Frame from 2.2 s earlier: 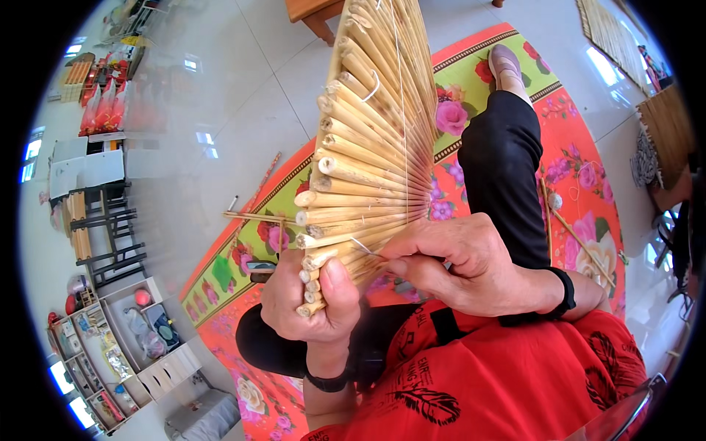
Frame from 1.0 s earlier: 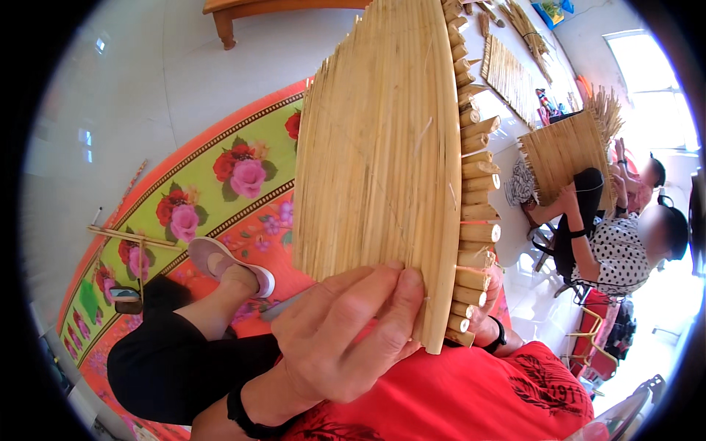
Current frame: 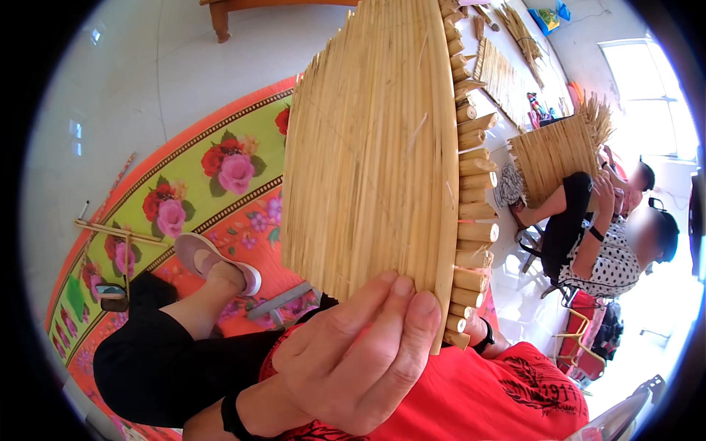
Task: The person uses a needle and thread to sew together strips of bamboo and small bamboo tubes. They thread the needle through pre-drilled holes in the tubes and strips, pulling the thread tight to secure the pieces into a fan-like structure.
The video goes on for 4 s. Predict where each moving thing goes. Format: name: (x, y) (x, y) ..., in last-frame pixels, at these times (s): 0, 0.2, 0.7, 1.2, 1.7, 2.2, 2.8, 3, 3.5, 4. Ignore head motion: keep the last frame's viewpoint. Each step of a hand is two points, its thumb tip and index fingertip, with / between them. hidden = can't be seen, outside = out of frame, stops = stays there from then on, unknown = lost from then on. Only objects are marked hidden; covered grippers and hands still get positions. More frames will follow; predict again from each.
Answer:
left hand: (404, 312)/(421, 296) (408, 316)/(426, 288) (401, 315)/(416, 295) (399, 317)/(428, 288) (398, 314)/(433, 284) (398, 311)/(432, 282) (404, 310)/(435, 282) (404, 310)/(437, 282) (396, 314)/(428, 282) (410, 311)/(421, 284)
right hand: (424, 271)/(423, 266) (429, 271)/(430, 258) (423, 269)/(426, 268) (407, 251)/(405, 254) (419, 251)/(421, 248) (416, 248)/(419, 245) (420, 245)/(422, 242) (418, 248)/(422, 246) (413, 255)/(421, 242) (415, 262)/(417, 253)

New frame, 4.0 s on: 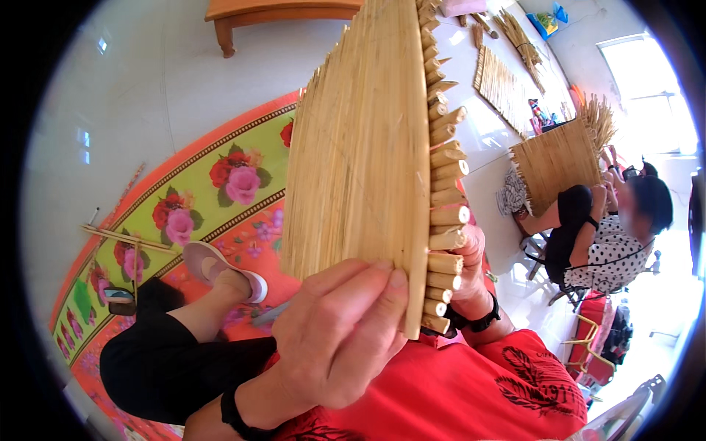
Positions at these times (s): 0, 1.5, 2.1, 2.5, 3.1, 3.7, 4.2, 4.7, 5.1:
bamboo stalk panel: (370, 154) (297, 133) (295, 136) (368, 163) (353, 166) (356, 176) (375, 166) stops
left hand: (401, 308)/(403, 277) (246, 258)/(196, 243) (250, 261)/(200, 248) (373, 313)/(336, 269) (368, 307)/(362, 285) (374, 322)/(381, 297) (397, 320)/(407, 288) (401, 318)/(409, 287) (397, 317)/(397, 295)
right hand: (406, 262)/(406, 252) (313, 271)/(298, 255) (299, 274)/(286, 259) (380, 280)/(370, 268) (402, 276)/(394, 272) (417, 280)/(406, 277) (410, 271)/(407, 267) (411, 274)/(412, 261) (408, 277)/(410, 260)

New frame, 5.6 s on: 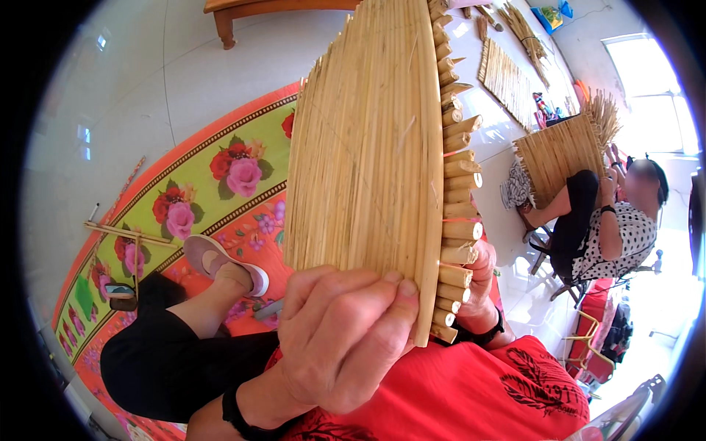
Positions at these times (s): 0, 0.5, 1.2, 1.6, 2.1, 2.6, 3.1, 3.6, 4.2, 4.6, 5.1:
bamboo stalk panel: (377, 160) (373, 165) (345, 117) (329, 118) (317, 118) (378, 149) (389, 153) (376, 160) (375, 155) (363, 152) (291, 139)
needle with white thread: hidden hidden (341, 232) (328, 235) (311, 239) (386, 273) hidden hidden hidden hidden (382, 359)
left hand: (403, 316)/(406, 293) (399, 320)/(399, 296) (303, 256)/(269, 233) (283, 263)/(248, 230) (269, 267)/(228, 234) (354, 291)/(345, 264) (396, 298)/(401, 278) (394, 311)/(396, 280) (389, 303)/(388, 283) (363, 277)/(339, 268) (232, 224)/(191, 224)
right hand: (421, 263)/(417, 251) (423, 262)/(415, 254) (379, 242)/(368, 237) (360, 247)/(351, 243) (347, 258)/(340, 251) (393, 263)/(384, 258) (418, 256)/(411, 254) (412, 258)/(403, 239) (424, 260)/(413, 256) (375, 276)/(371, 264) outside

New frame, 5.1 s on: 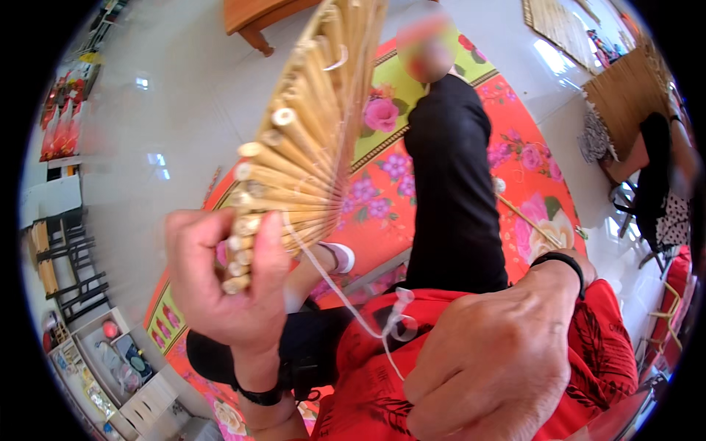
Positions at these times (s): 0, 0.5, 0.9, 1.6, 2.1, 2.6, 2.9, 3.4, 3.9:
bamboo stalk panel: (309, 138) (284, 137) (286, 127) (287, 129) (398, 136) (418, 129) stops
needle with white thread: (381, 331) (349, 250) (286, 227) (285, 232) hidden hidden hidden hidden hidden
left hand: (273, 217)/(239, 223) (250, 215)/(223, 216) (247, 226)/(219, 223) (244, 225)/(219, 223) (424, 286)/(386, 252) (445, 282)/(449, 250) (447, 292)/(455, 252) (454, 288)/(463, 251) (454, 288)/(460, 249)
right hand: (431, 436)/outside (395, 278)/(380, 265) (306, 230)/(299, 227) (304, 235)/(292, 230) (434, 252)/(423, 238) (490, 235)/(477, 224) (496, 234)/(483, 223) (495, 228)/(479, 226) (485, 233)/(482, 223)

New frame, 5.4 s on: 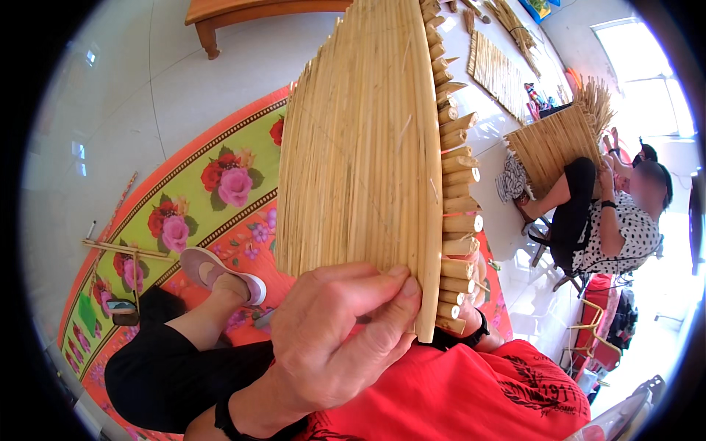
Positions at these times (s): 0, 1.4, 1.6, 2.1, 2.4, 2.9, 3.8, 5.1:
bamboo stalk panel: (370, 160) (232, 290) (263, 340) (255, 328) (249, 327) (246, 325) (247, 320) (252, 330)
needle with white thread: hidden hidden (253, 382) (253, 382) (227, 408) hidden hidden (198, 373)
left hand: (398, 318)/(421, 283) (198, 345)/(165, 340) (250, 405)/(246, 405) (233, 402)/(231, 405) (235, 403)/(226, 405) (238, 407)/(230, 403) (240, 405)/(229, 403) (203, 372)/(201, 373)
right hand: (415, 250)/(415, 251) (421, 338)/(388, 255) (350, 349)/(340, 331) (291, 376)/(285, 360) (252, 400)/(241, 386) (234, 407)/(227, 392) (244, 408)/(234, 397) unknown

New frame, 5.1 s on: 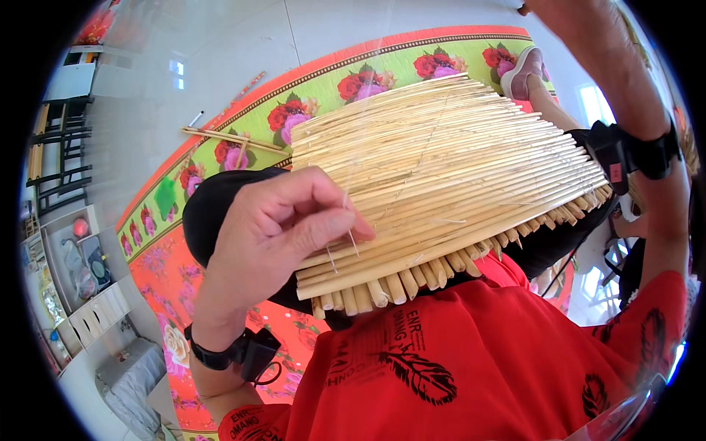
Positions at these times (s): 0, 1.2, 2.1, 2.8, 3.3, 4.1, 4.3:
bamboo stalk panel: (425, 182) (412, 185) (398, 190) (393, 196) stops
needle with white thread: (349, 209) (374, 209) (380, 234) (386, 200) (360, 232) (359, 239) (361, 240)
left hand: (346, 217)/(339, 220) (290, 179)/(299, 182) (284, 323)/(238, 283) (313, 279)/(323, 277) (326, 283)/(329, 276) stops

